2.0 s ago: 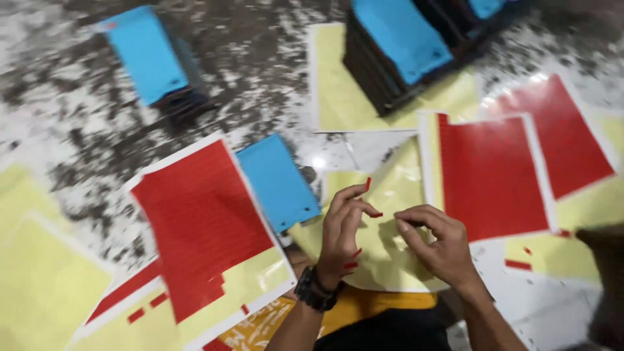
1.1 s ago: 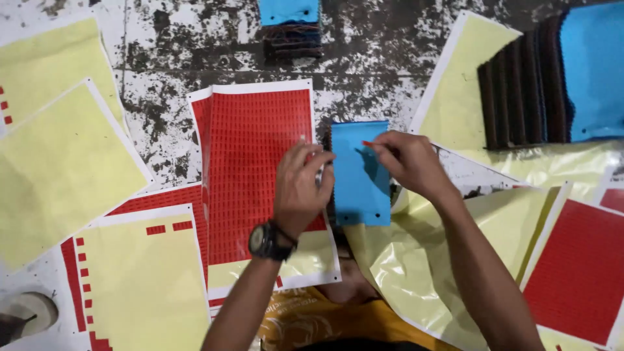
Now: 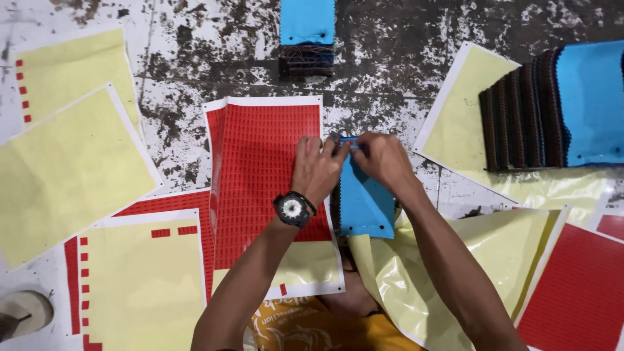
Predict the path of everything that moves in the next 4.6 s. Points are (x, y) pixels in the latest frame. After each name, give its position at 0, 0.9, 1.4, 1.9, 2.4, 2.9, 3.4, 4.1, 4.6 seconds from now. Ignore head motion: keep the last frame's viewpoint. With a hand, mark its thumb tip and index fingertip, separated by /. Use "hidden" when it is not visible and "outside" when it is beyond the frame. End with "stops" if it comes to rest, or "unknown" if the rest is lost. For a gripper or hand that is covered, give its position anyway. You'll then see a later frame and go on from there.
small red sticker: hidden hidden hidden hidden hidden hidden (348, 162) (348, 151) (348, 144)
left hand: (336, 154)/(346, 144) (328, 161)/(342, 137) (333, 156)/(342, 134) (333, 153)/(346, 146) (328, 156)/(343, 141) (316, 152)/(323, 137) (337, 155)/(345, 139) (333, 154)/(347, 148) (320, 153)/(331, 137)
right hand: (355, 156)/(357, 149) (361, 156)/(359, 151) (359, 153)/(356, 151) (357, 149)/(354, 149) (364, 144)/(361, 141) (366, 164)/(368, 166) (356, 160)/(353, 160) (354, 152)/(354, 149) (363, 141)/(364, 145)

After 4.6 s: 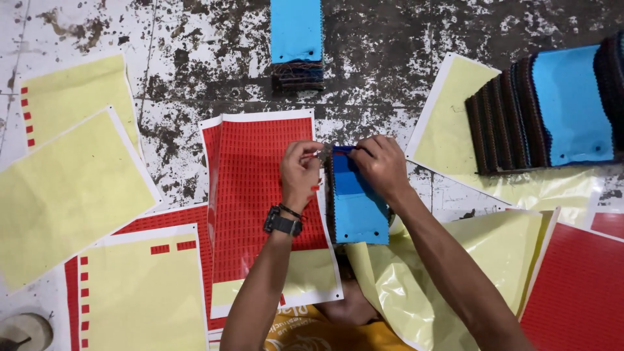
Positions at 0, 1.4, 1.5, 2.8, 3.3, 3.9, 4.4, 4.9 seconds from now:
small red sticker: hidden hidden hidden hidden hidden (335, 176) (342, 153) (341, 153)
left hand: (312, 163)/(321, 147) (316, 162)/(324, 153) (318, 162)/(328, 154) (330, 166)/(340, 156) (328, 165)/(340, 152) (341, 144)/(344, 146) (324, 156)/(328, 149) (331, 166)/(342, 154)
right hand: (353, 149)/(354, 153) (348, 165)/(346, 162) (348, 165)/(347, 163) (344, 164)/(345, 163) (350, 149)/(352, 152) (343, 176)/(339, 173) (347, 154)/(345, 153) (349, 165)/(352, 153)

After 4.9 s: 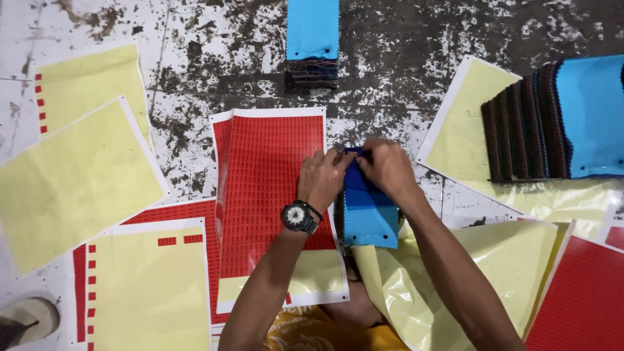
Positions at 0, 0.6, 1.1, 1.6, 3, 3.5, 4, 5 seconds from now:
small red sticker: hidden (325, 183) (354, 179) (357, 154) hidden hidden hidden hidden
small red sticker: hidden (322, 192) (348, 188) (325, 189) (323, 189) (354, 175) (355, 154) hidden
left hand: (342, 166)/(354, 154) (334, 157)/(339, 145) (360, 142)/(364, 141) (338, 152)/(342, 137) (334, 144)/(341, 136) (331, 141)/(336, 126) (340, 161)/(352, 155) (350, 167)/(356, 165)
right hand: (361, 166)/(363, 155) (367, 156)/(373, 164) (364, 179)/(358, 179) (364, 158)/(361, 157) (361, 190)/(361, 180) (362, 180)/(357, 178) (360, 157)/(355, 157) (372, 205)/(372, 197)

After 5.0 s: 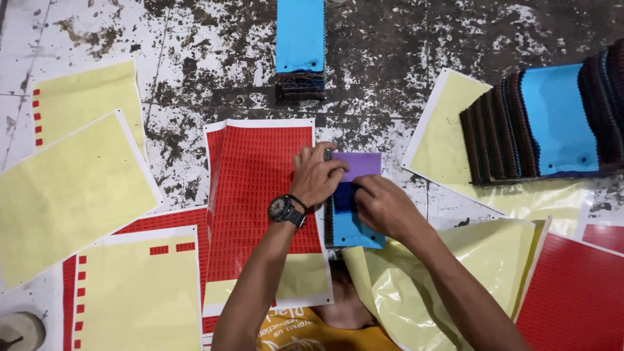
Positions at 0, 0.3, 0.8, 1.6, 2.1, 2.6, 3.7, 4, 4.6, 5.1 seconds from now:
red sticker sheet: (575, 294) (575, 294) (575, 294) (575, 294) (591, 311) (561, 291) (539, 275) stops
left hand: (337, 171)/(344, 170) (337, 168)/(344, 168) (337, 159)/(344, 171) (345, 165)/(345, 162) (496, 290)/(514, 287) (476, 275)/(466, 231) (481, 331)/(496, 313) (469, 329)/(494, 315) (482, 325)/(493, 308) (484, 324)/(484, 289)
right hand: (360, 208)/(359, 200) (362, 219)/(350, 191) (370, 196)/(359, 181) (364, 268)/(355, 239) (492, 317)/(528, 304) (482, 324)/(496, 315) (468, 320)/(484, 322) (476, 324)/(481, 329) (478, 318)/(484, 322) (484, 325)/(501, 321)

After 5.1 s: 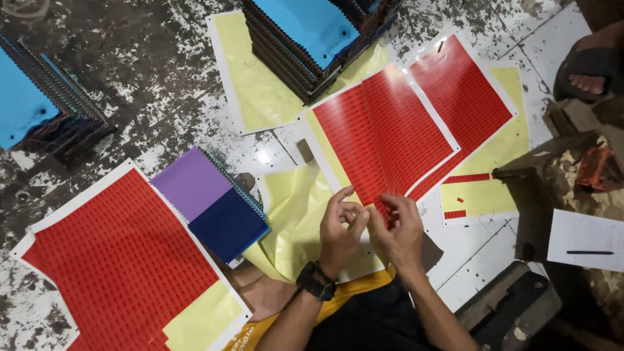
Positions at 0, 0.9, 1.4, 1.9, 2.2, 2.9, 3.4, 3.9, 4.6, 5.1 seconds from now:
red sticker sheet: (380, 144) (379, 141) (380, 140) (383, 139) (384, 138) (385, 139) (385, 141) (387, 142) (400, 139) (400, 139)
small red sticker: hidden hidden hidden hidden hidden (329, 211) (330, 209) (322, 212) (298, 214) hidden
small red sticker: hidden hidden hidden hidden hidden hidden (332, 221) (325, 223) (305, 226) hidden
left hand: (366, 214)/(352, 186) (349, 203)/(346, 176) (362, 202)/(348, 174) (347, 182)/(339, 162) (326, 177)/(320, 152) (316, 174)/(321, 150) (311, 172)/(315, 148) (303, 175)/(313, 151) (272, 182)/(286, 154) (168, 269)/(206, 256)
right hand: (373, 211)/(380, 198) (363, 199)/(370, 200) (376, 204)/(370, 197) (360, 193)/(365, 195) (337, 221)/(348, 212) (361, 187)/(367, 188) (345, 211)/(363, 192) (358, 187)/(368, 182) (311, 236)/(327, 211) (218, 255)/(210, 254)

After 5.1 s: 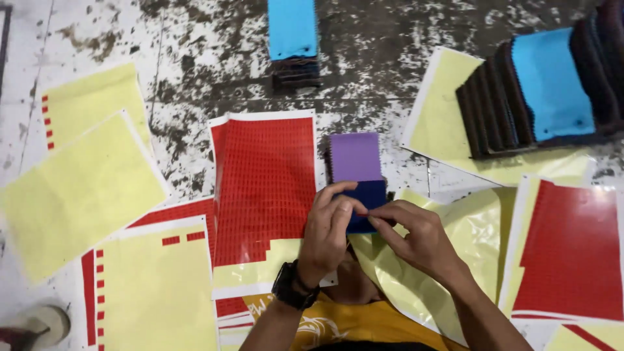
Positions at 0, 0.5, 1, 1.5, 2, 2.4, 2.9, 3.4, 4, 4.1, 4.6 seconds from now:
small red sticker: (364, 214) (355, 149) (339, 143) (338, 141) (337, 142) (339, 142) hidden hidden hidden hidden hidden
left hand: (345, 201)/(365, 213) (328, 167)/(330, 155) (321, 153)/(327, 149) (324, 154)/(333, 144) (322, 157)/(327, 141) (315, 157)/(319, 146) (324, 165)/(333, 140) (320, 156)/(325, 135) (326, 152)/(337, 147) (327, 153)/(336, 148) (313, 156)/(318, 141)
right hand: (372, 219)/(368, 214) (359, 152)/(360, 149) (347, 148)/(343, 147) (340, 150)/(341, 151) (344, 143)/(344, 141) (347, 140)/(347, 141) (345, 156)/(341, 149) (350, 149)/(347, 148) (344, 153)/(345, 147) (353, 149)/(351, 135) (351, 139)/(357, 146)

